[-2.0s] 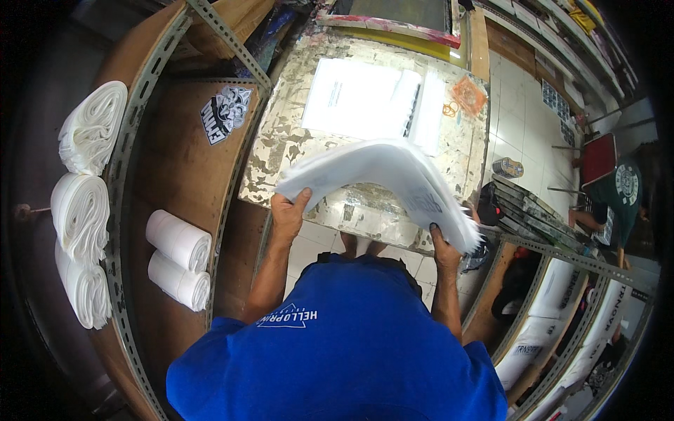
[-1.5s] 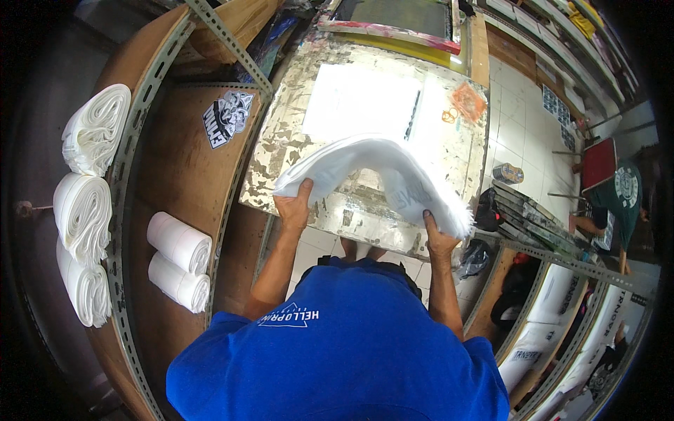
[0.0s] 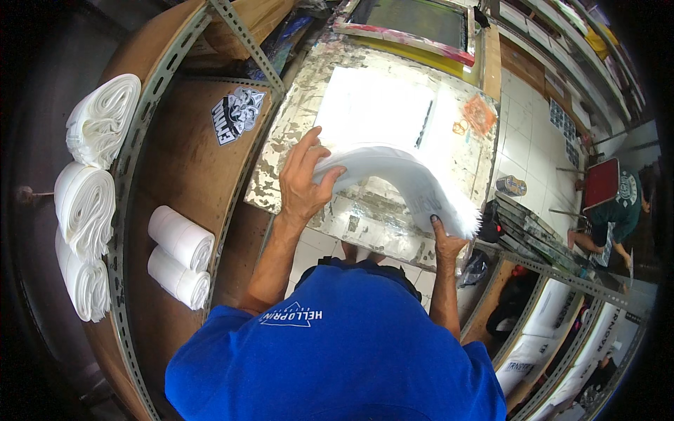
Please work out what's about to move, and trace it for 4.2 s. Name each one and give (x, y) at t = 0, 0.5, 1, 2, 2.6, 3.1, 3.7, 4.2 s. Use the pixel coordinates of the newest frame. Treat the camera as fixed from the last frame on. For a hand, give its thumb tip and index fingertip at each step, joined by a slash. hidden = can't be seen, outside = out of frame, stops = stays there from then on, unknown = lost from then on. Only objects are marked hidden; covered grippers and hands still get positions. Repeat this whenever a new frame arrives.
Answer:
stack of white printed plastic bags: (390, 163) (392, 165) (390, 165) (391, 177) (390, 175) (391, 176) (384, 218) (383, 218)
left hand: (336, 167)/(328, 154) (332, 174)/(331, 166) (332, 177)/(331, 161) (337, 191)/(331, 174) (338, 180)/(323, 161) (337, 183)/(332, 176) (339, 204)/(335, 198) (335, 207)/(333, 198)
right hand: (434, 217)/(445, 208) (435, 216)/(448, 206) (437, 215)/(451, 205) (430, 228)/(448, 214) (435, 221)/(449, 212) (431, 224)/(444, 214) (429, 235)/(436, 222) (427, 233)/(437, 218)

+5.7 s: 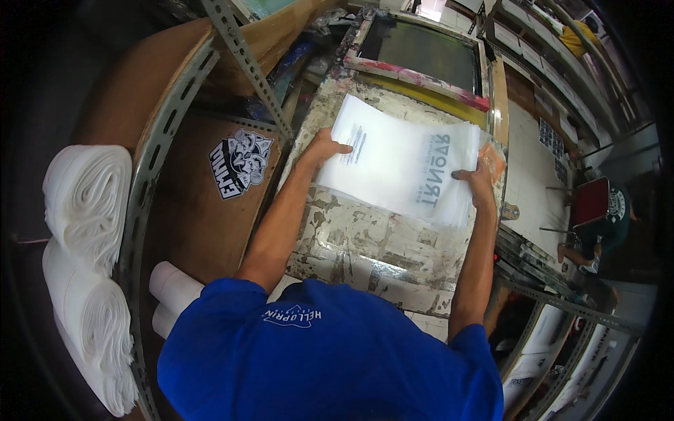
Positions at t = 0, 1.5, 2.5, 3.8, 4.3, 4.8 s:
left hand: (350, 151)/(347, 139) (384, 183)/(388, 170) (390, 168)/(397, 161) (393, 169)/(396, 163) (433, 170)/(417, 157) (425, 145)/(439, 162)
right hand: (454, 174)/(460, 158) (445, 174)/(455, 163) (422, 181)/(440, 167) (440, 192)/(443, 182) (449, 191)/(450, 180) (422, 190)/(453, 171)

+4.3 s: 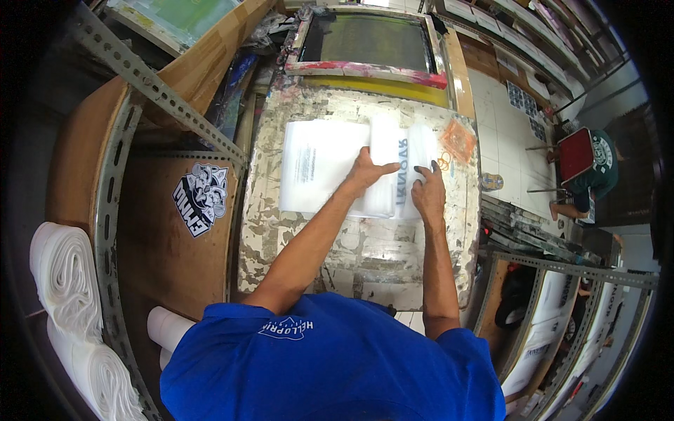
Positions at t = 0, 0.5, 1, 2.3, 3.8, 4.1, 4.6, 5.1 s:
stack of white printed plastic bags: (360, 168) (355, 167) (355, 165) (351, 170) (360, 168) (362, 165) (372, 165) (385, 167)
left hand: (396, 163)/(379, 153) (382, 140)/(403, 153) (374, 142)/(401, 162) (309, 195)/(279, 188) (322, 177)/(301, 177) (326, 173)/(313, 176) (346, 176)/(325, 155) (350, 167)/(331, 151)
right hand: (419, 181)/(419, 169) (389, 186)/(419, 160) (390, 189)/(398, 164) (401, 181)/(402, 166) (401, 183)/(432, 150) (398, 182)/(433, 149) (399, 182)/(432, 150) (404, 181)/(440, 154)

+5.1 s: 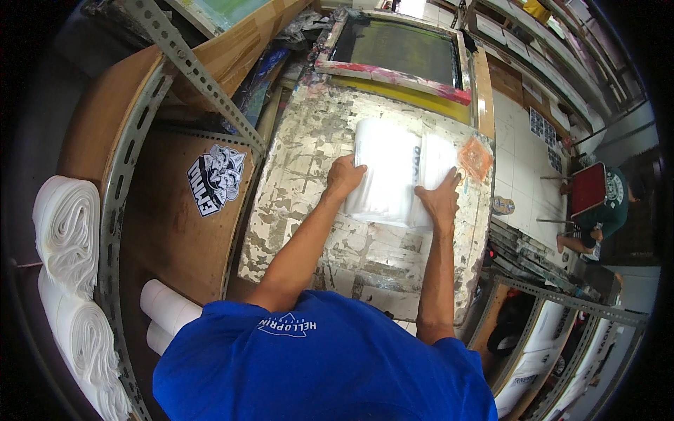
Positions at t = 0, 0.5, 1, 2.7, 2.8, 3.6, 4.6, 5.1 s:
stack of white printed plastic bags: (400, 175) (406, 176) (407, 175) (382, 184) (384, 184) (392, 187) stops
left hand: (367, 170)/(349, 153) (378, 175)/(358, 166) (385, 175)/(370, 170) (361, 218)/(331, 151) (364, 217)/(336, 148) (376, 203)/(368, 166) (357, 180)/(356, 172) (384, 202)/(381, 154)
right hand: (417, 191)/(456, 170) (422, 189)/(453, 179) (418, 187)/(453, 177) (373, 230)/(419, 191) (374, 231)/(419, 191) (399, 226)/(426, 181) (405, 225)/(418, 182) (404, 223)/(418, 182)

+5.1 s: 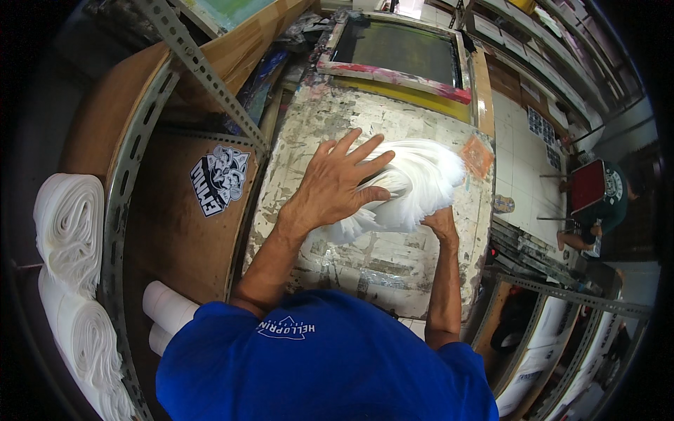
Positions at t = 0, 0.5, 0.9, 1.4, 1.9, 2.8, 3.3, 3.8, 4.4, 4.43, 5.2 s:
stack of white printed plastic bags: (395, 184) (375, 189) (373, 189) (379, 185) (386, 184) (380, 177) (385, 175) (388, 175) (393, 177) (393, 177) (388, 173)
left hand: (390, 197)/(386, 150) (285, 169)/(314, 168) (297, 213)/(325, 214) (358, 260)/(352, 226) (360, 228)/(344, 185) (362, 205)/(326, 178) (358, 202)/(338, 183) (354, 208)/(341, 178) (365, 209)/(345, 169) (366, 207)/(346, 170) (360, 210)/(338, 181)
right hand: (408, 220)/(421, 179) (405, 222)/(422, 182) (406, 221)/(420, 182) (403, 221)/(417, 183) (402, 221)/(419, 179) (393, 223)/(412, 178) (393, 217)/(410, 181) (388, 209)/(409, 182) (398, 209)/(410, 177) (398, 209)/(410, 178) (389, 209)/(409, 182)

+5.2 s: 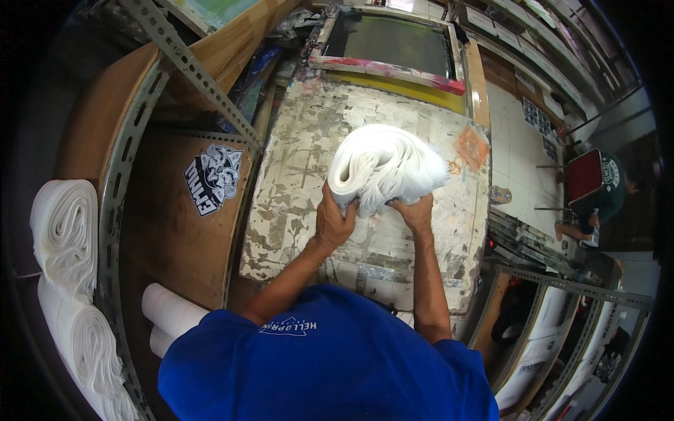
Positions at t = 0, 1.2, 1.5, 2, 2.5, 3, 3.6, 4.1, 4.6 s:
stack of white printed plastic bags: (383, 166) (371, 158) (372, 157) (368, 158) (360, 158) (353, 161) (366, 167) (369, 168) (381, 170)
orange rubber band: (454, 167) (454, 167) (454, 167) (454, 167) (454, 167) (454, 167) (445, 166) (447, 164) (345, 132)
left hand: (357, 204)/(334, 175) (386, 199)/(332, 166) (380, 200)/(332, 166) (388, 204)/(333, 167) (381, 194)/(334, 166) (361, 200)/(329, 174) (374, 196)/(334, 166) (374, 195)/(333, 165) (379, 199)/(330, 155)
right hand: (386, 202)/(405, 175) (364, 213)/(392, 187) (366, 209)/(403, 174) (352, 206)/(380, 181) (346, 204)/(379, 181) (419, 187)/(435, 173) (443, 166)/(449, 160) (446, 165)/(450, 162) (352, 133)/(351, 133)

